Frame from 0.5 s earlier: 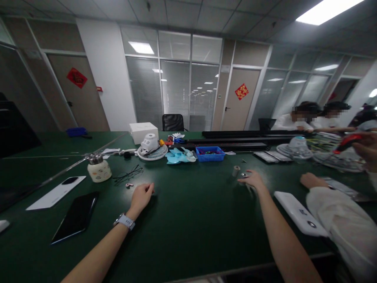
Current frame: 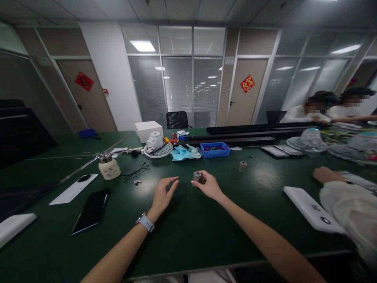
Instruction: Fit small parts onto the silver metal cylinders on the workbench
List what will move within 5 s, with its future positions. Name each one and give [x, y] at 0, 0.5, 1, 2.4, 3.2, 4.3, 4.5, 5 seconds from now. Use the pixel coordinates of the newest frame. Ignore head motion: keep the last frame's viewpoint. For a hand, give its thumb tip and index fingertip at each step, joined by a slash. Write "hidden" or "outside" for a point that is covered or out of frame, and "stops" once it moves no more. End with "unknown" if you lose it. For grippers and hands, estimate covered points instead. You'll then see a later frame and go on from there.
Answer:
silver metal cylinder: [197, 177] [187, 191] [187, 189] [205, 186] hidden [247, 177] stops
left hand: [176, 183]/[177, 178] [183, 185]/[185, 183] [169, 187]/[169, 187] [162, 182]/[162, 181] [163, 183]/[164, 182] [159, 182]/[155, 176] stops
right hand: [195, 181]/[197, 174] [181, 196]/[181, 185] [183, 195]/[183, 184] [205, 176]/[201, 178] unknown

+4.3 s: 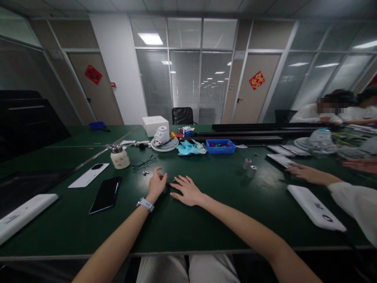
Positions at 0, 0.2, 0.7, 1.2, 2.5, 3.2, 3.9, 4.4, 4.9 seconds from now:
right hand: [172, 194]/[170, 184] [172, 194]/[171, 183] [243, 166]/[240, 163] [253, 167]/[252, 165] [253, 168]/[251, 166] [250, 165]/[250, 163] [253, 164]/[252, 160] [253, 165]/[253, 161] [247, 163]/[249, 159]

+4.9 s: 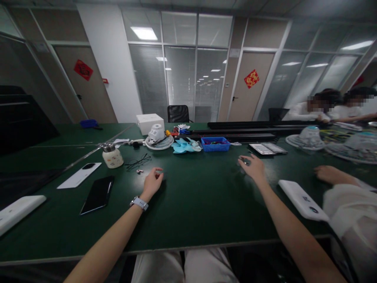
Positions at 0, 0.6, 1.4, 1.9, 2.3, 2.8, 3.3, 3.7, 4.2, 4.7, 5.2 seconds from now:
silver metal cylinder: [242, 161] [241, 158] [183, 176] [183, 178] [182, 178] [191, 175] [191, 175] [195, 168] [200, 174] [197, 172] [196, 169]
left hand: [162, 174]/[162, 171] [163, 174]/[163, 172] [177, 175]/[169, 161] [179, 171]/[171, 159] [177, 169]/[171, 162] [170, 176]/[160, 164] [167, 171]/[166, 174] [161, 171]/[164, 176] [159, 173]/[161, 182] [161, 170]/[163, 178] [161, 171]/[163, 178]
right hand: [241, 160]/[242, 156] [238, 159]/[241, 157] [179, 180]/[177, 165] [177, 183]/[179, 168] [177, 183]/[178, 171] [187, 179]/[189, 168] [185, 181]/[191, 171] [193, 168]/[195, 167] [198, 167]/[196, 168] [203, 163]/[195, 166] [201, 167]/[195, 165]

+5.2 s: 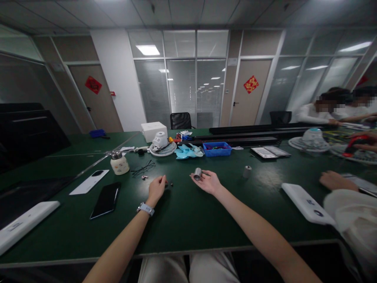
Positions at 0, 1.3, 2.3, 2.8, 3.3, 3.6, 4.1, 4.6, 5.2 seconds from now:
silver metal cylinder: [198, 174] [200, 181] [229, 166] [231, 167] stops
small dark metal part: [171, 185] [171, 185] [171, 185] [171, 185] [173, 186] [174, 186] [176, 187] [233, 153] [234, 160]
right hand: [203, 171]/[197, 170] [200, 171]/[197, 174] [225, 166]/[228, 162] [228, 165]/[230, 155] [168, 198]/[167, 186] [167, 198]/[168, 186] [177, 187]/[174, 186] [234, 155]/[231, 153] [236, 161]/[235, 160]

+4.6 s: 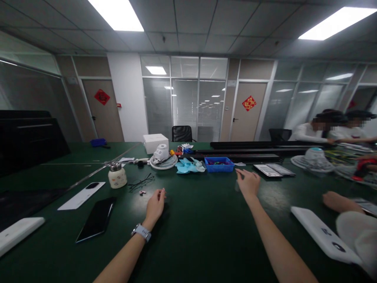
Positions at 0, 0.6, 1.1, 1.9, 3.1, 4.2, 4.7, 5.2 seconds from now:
small dark metal part: [236, 170] [238, 178] [239, 177] [238, 178] hidden hidden [184, 195] hidden
left hand: [164, 190]/[166, 194] [165, 191]/[166, 194] [165, 191]/[166, 195] [166, 191]/[166, 195] [167, 192]/[167, 196] [188, 199]/[189, 196] [183, 195]/[183, 195] [173, 201]/[173, 203]
right hand: [237, 172]/[235, 170] [239, 179]/[238, 177] [241, 179]/[240, 177] [239, 180]/[238, 177] [243, 188]/[248, 177] [184, 208]/[187, 189] [187, 209]/[188, 193] [185, 212]/[190, 195]

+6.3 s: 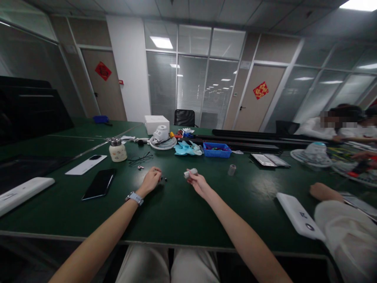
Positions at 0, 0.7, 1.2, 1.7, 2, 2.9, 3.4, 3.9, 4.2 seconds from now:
silver metal cylinder: [191, 174] [194, 179] [193, 180] [211, 166] [246, 166] [248, 178] stops
small dark metal part: [166, 179] [166, 179] [166, 179] [166, 179] [166, 179] [166, 179] [163, 180] [249, 162] [250, 169]
left hand: [160, 173]/[160, 181] [161, 172]/[160, 180] [162, 172]/[160, 181] [163, 172]/[161, 181] [164, 172]/[161, 181] [161, 169]/[161, 175] stops
right hand: [189, 174]/[186, 170] [195, 173]/[193, 172] [192, 175]/[192, 173] [205, 164]/[212, 163] [240, 161]/[249, 162] [179, 181]/[177, 174] [163, 181]/[158, 182] [248, 164]/[249, 162] [251, 171]/[252, 168]

